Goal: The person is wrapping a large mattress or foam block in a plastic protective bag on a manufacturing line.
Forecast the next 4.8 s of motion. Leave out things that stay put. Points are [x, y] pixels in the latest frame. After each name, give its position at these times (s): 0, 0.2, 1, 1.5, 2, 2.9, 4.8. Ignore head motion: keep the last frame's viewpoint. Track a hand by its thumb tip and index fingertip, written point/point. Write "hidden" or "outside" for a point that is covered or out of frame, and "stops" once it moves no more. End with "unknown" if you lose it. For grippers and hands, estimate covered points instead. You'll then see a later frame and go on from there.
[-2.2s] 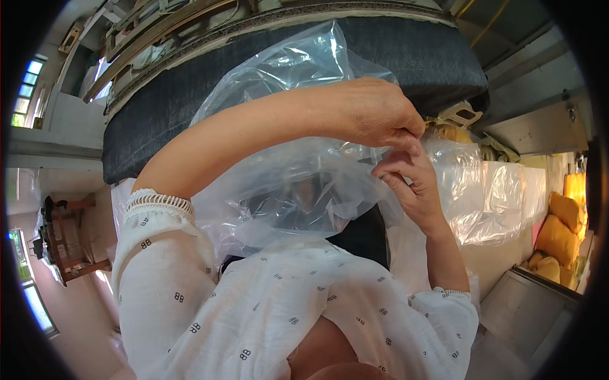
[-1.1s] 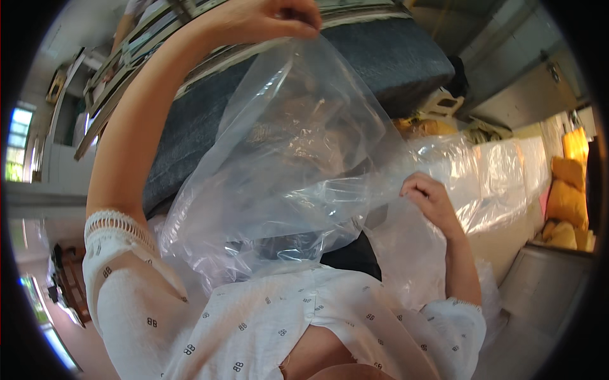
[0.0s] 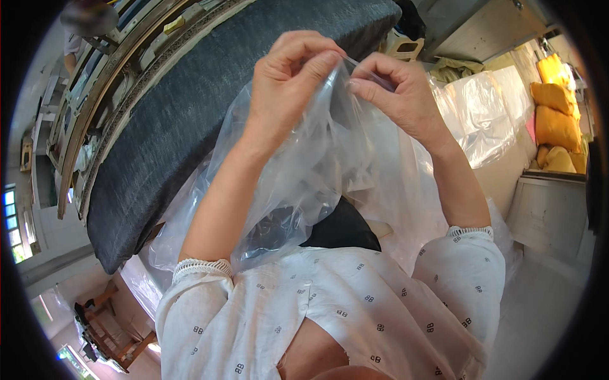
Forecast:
large clear plastic bag: [304, 166] [309, 164] [268, 206] [295, 210] [278, 117] [226, 202] [227, 230]
left hand: [334, 58]/[338, 53] [225, 32]/[232, 31] [52, 234]/[50, 230] [74, 224]/[73, 224] [92, 248]/[92, 252] [82, 223]/[82, 226] [85, 211]/[85, 211]
right hand: [356, 88]/[363, 89] [392, 126]/[393, 126] [380, 230]/[384, 229] [497, 204]/[500, 197] unknown

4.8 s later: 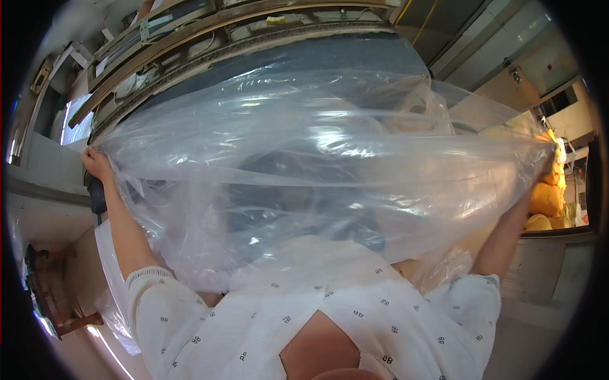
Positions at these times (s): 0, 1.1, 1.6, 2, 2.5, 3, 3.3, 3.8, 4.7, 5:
large clear plastic bag: [304, 171] [293, 152] [296, 155] [262, 129] [236, 158] [255, 135] [261, 126] [270, 115] [314, 129] [308, 138]
left hand: [91, 149]/[89, 150] [72, 196]/[69, 196] [67, 264]/[67, 260] [62, 181]/[72, 173] [91, 143]/[92, 144] [89, 143]/[87, 148] [74, 167]/[78, 167] [82, 159]/[85, 164] [336, 53]/[326, 53] [179, 114]/[179, 119]
right hand: [542, 145]/[543, 140] [386, 51]/[387, 53] [367, 53]/[369, 50] [431, 4]/[428, 0] [392, 29]/[394, 28] [384, 23]/[389, 24] [385, 21]/[394, 24] [409, 23]/[403, 28] [377, 50]/[376, 47] [374, 64]/[376, 55]

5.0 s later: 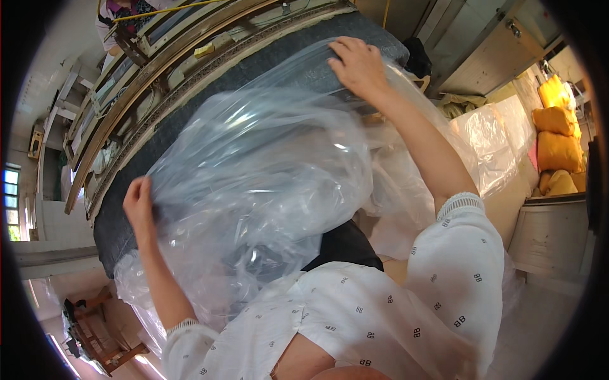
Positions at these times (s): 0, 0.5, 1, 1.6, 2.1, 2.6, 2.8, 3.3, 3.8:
large clear plastic bag: [271, 176] [228, 210] [237, 197] [238, 195] [283, 217] [336, 194] [317, 162] [290, 218] [289, 183]
left hand: [145, 181]/[148, 183] [93, 288]/[94, 289] [95, 226]/[96, 230] [95, 218]/[94, 222] [97, 210]/[96, 208] [90, 215]/[89, 220] [93, 224]/[93, 228] [96, 218]/[95, 220] [97, 258]/[98, 262]
right hand: [336, 60]/[336, 47] [385, 79]/[380, 77] [366, 172]/[367, 167] [403, 142]/[397, 140] [501, 209]/[500, 198] [546, 90]/[546, 77] [423, 150]/[432, 114] [521, 204]/[521, 198] [464, 5]/outside

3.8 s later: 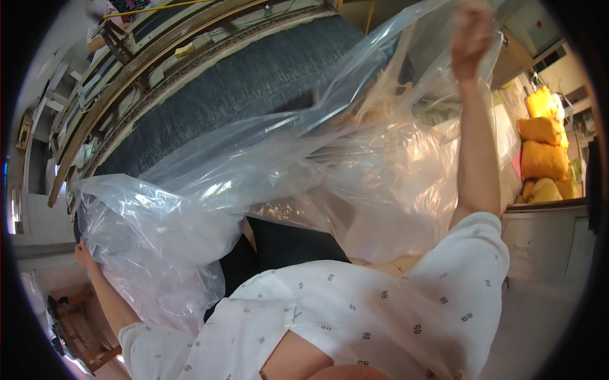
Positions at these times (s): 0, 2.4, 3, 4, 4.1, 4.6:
large clear plastic bag: [262, 180] [211, 199] [234, 178] [186, 193] [188, 192] [210, 166]
left hand: [80, 237]/[81, 241] [90, 185]/[91, 184] [82, 230]/[83, 231] [64, 250]/[65, 241] [62, 239]/[64, 232] [75, 197]/[73, 196]

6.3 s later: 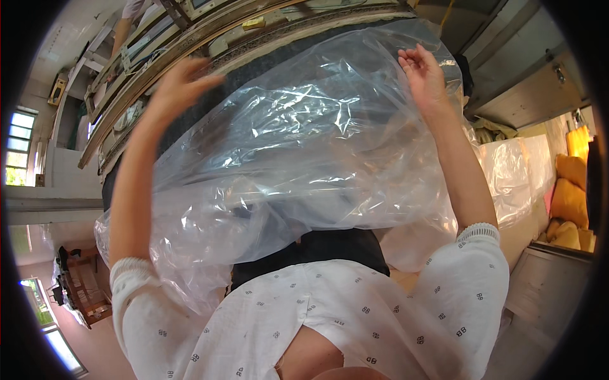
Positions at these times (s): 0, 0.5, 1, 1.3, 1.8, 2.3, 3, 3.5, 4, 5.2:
large clear plastic bag: [295, 161] [281, 175] [240, 197] [237, 184] [265, 253] [290, 190] [295, 209] [297, 206] [270, 192] [234, 190]
left hand: [218, 74]/[208, 67] [176, 163]/[173, 179] [115, 179]/[115, 185] [109, 164]/[109, 167] [141, 158]/[142, 158] [130, 151]/[132, 154] [122, 151]/[125, 151] [135, 159]/[138, 159] [119, 209]/[121, 207] [92, 228]/[92, 220]
right hand: [420, 47]/[415, 52] [379, 80]/[384, 55] [349, 113]/[348, 92] [345, 207]/[345, 201] unknown

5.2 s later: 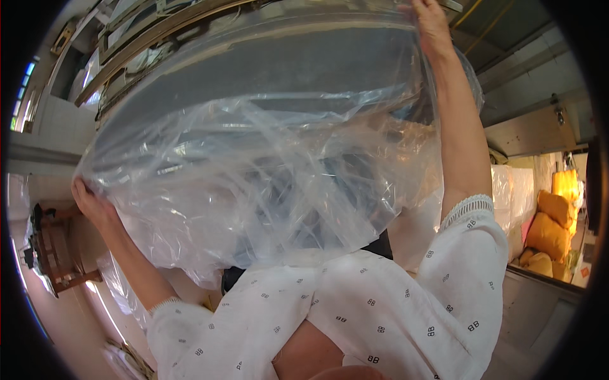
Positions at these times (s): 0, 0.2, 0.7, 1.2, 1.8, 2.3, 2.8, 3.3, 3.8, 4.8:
large clear plastic bag: [271, 152] [275, 149] [270, 132] [272, 123] [256, 157] [252, 145] [232, 141] [190, 164] [180, 226] hidden
left hand: [76, 179]/[78, 171] [116, 112]/[117, 113] [117, 92]/[115, 95] [107, 102]/[108, 106] [100, 143]/[101, 140] [188, 202]/[196, 213] [210, 225]/[222, 240] [183, 246]/[199, 261] [161, 299]/[165, 311] [125, 260]/[119, 253]
right hand: outside [410, 23]/[412, 24] [395, 15]/[401, 15] [412, 9]/[419, 18] [423, 49]/[419, 45] [373, 199]/[373, 158] [295, 200]/[273, 175] [222, 218]/[197, 202] [226, 162]/[216, 155] [474, 149]/[470, 148]

